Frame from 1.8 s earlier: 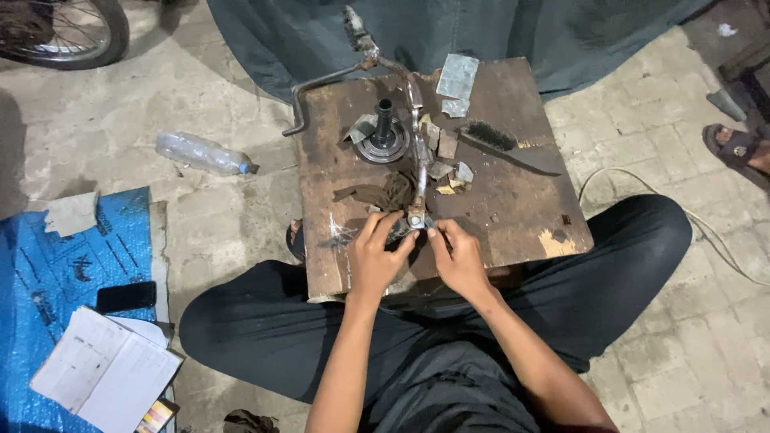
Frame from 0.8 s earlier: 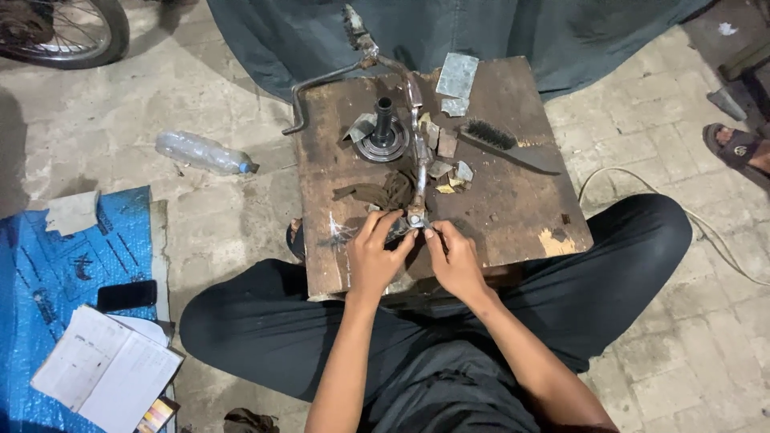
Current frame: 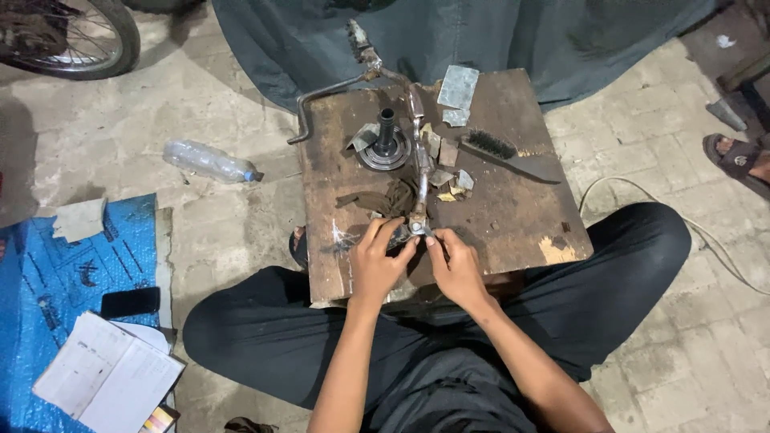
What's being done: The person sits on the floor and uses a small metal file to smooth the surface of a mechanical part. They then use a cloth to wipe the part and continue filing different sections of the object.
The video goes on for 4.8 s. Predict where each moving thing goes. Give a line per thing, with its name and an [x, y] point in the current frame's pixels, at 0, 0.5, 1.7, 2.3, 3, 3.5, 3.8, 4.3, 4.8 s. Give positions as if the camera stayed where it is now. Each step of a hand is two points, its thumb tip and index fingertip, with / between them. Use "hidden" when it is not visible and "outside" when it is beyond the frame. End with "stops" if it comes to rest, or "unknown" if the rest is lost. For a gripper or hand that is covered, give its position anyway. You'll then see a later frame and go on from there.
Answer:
folded grey sandpaper strip: [430, 235] [429, 235] [430, 235] [415, 238] [403, 237] [413, 239] [444, 203] [431, 169] [431, 176]
left hand: [416, 239]/[403, 222] [416, 239]/[404, 223] [411, 241]/[404, 223] [392, 231]/[405, 224] [389, 244]/[402, 221] [394, 246]/[403, 222] stops
right hand: [431, 238]/[428, 241] [431, 241]/[428, 243] [432, 240]/[426, 242] [418, 242]/[415, 246] [410, 247]/[409, 252] [413, 249]/[411, 249] [442, 209]/[439, 220] [433, 172]/[442, 192] [433, 179]/[449, 198]

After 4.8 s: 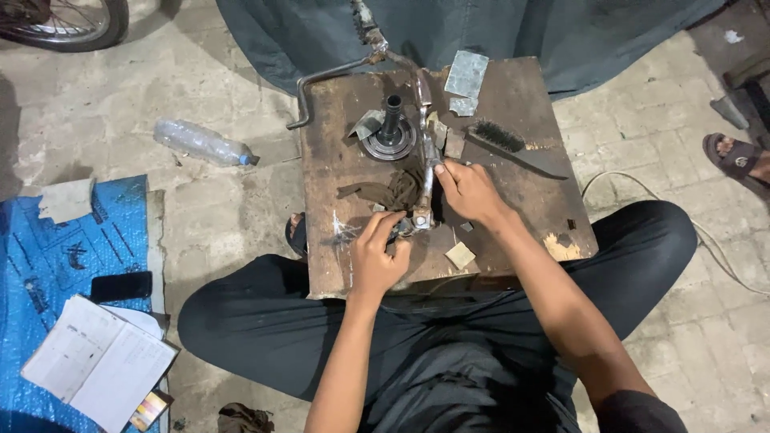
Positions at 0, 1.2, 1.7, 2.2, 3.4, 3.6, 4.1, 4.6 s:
folded grey sandpaper strip: [438, 164] [432, 194] [429, 191] [424, 202] [435, 207] hidden hidden hidden
right hand: [441, 167]/[456, 187] [435, 195]/[452, 218] [433, 190]/[454, 217] [430, 205]/[455, 224] [444, 216]/[450, 219] [445, 224]/[444, 218] [446, 217]/[451, 220] [445, 215]/[451, 220]

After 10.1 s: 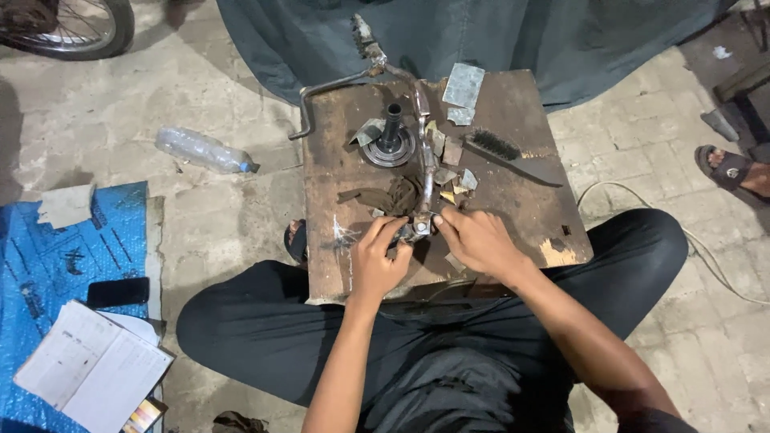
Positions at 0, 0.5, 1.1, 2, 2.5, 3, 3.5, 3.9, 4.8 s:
right hand: [441, 221]/[453, 233] [434, 229]/[444, 232] [434, 218]/[443, 220] [429, 229]/[440, 230] [432, 226]/[440, 231] [431, 227]/[439, 233] stops

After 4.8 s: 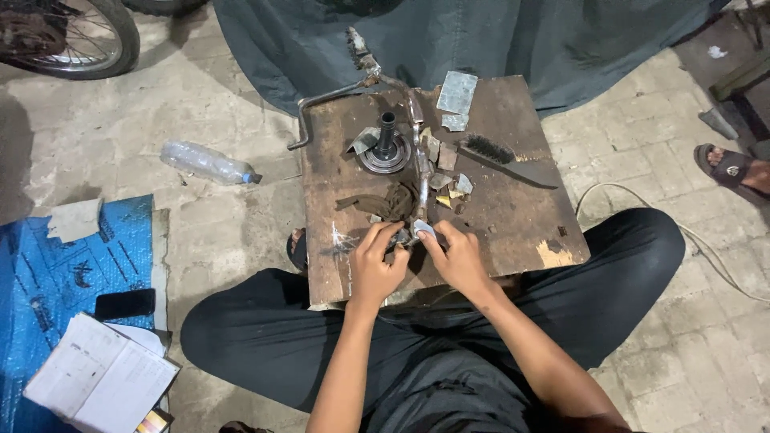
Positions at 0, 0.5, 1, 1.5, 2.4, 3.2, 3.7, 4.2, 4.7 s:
right hand: [423, 234]/[433, 243] [424, 234]/[433, 246] [429, 233]/[439, 238] [425, 233]/[439, 240] [428, 218]/[445, 250] [429, 219]/[444, 250] [438, 222]/[442, 245] [430, 234]/[440, 239] [432, 222]/[438, 247]

